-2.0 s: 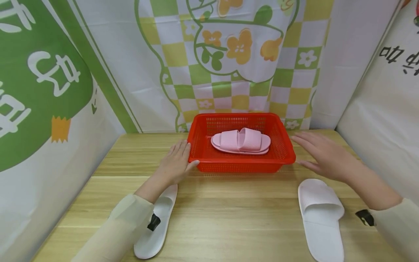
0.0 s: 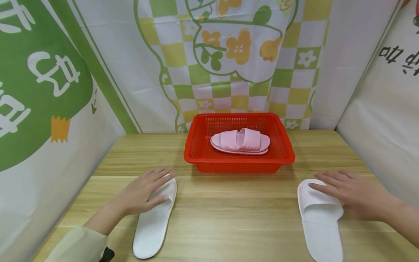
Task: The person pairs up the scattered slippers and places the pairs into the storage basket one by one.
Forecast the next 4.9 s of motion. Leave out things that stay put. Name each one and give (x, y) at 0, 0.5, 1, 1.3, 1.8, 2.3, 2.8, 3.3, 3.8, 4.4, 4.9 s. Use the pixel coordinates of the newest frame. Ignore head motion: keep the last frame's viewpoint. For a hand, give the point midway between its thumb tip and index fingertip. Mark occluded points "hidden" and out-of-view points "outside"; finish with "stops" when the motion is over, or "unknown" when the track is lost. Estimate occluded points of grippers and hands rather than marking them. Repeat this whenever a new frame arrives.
white slipper: (155, 215) (155, 215) (155, 215) (155, 215) (155, 214) (156, 214) (157, 215) (159, 213) (162, 208) (165, 205) (169, 206)
white slipper: (321, 218) (321, 218) (321, 218) (321, 218) (320, 219) (319, 219) (317, 218) (314, 216) (309, 215) (304, 214) (298, 213)
right hand: (317, 193) (317, 196) (315, 197) (314, 198) (312, 201) (310, 203) (310, 204) (311, 202) (307, 203) (304, 202) (296, 205)

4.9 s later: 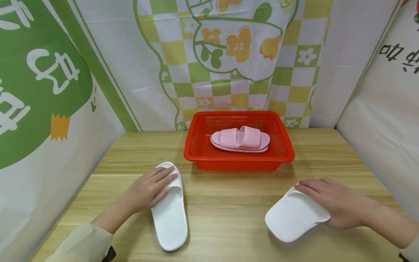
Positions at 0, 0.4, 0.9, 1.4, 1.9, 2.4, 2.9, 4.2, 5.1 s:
white slipper: (169, 204) (172, 202) (176, 197) (184, 193) (194, 189) (204, 181) (210, 176) (212, 173) (214, 179)
white slipper: (297, 211) (292, 208) (285, 201) (283, 194) (277, 185) (269, 176) (262, 168) (249, 160) (242, 161)
left hand: (169, 181) (171, 179) (173, 175) (180, 171) (188, 165) (192, 155) (197, 151) (200, 143) (202, 143)
right hand: (296, 203) (291, 200) (285, 193) (283, 185) (279, 178) (275, 169) (270, 162) (258, 154) (254, 161)

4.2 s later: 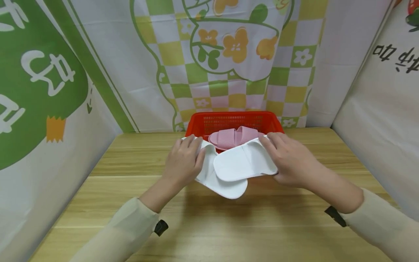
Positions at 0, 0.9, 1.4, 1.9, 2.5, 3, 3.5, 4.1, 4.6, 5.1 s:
white slipper: (247, 160) (240, 161) (235, 159) (232, 160) (230, 159) (228, 158) (228, 156) stops
right hand: (256, 154) (252, 161) (249, 162) (243, 163) (237, 162) (235, 160) (233, 158) (232, 158) stops

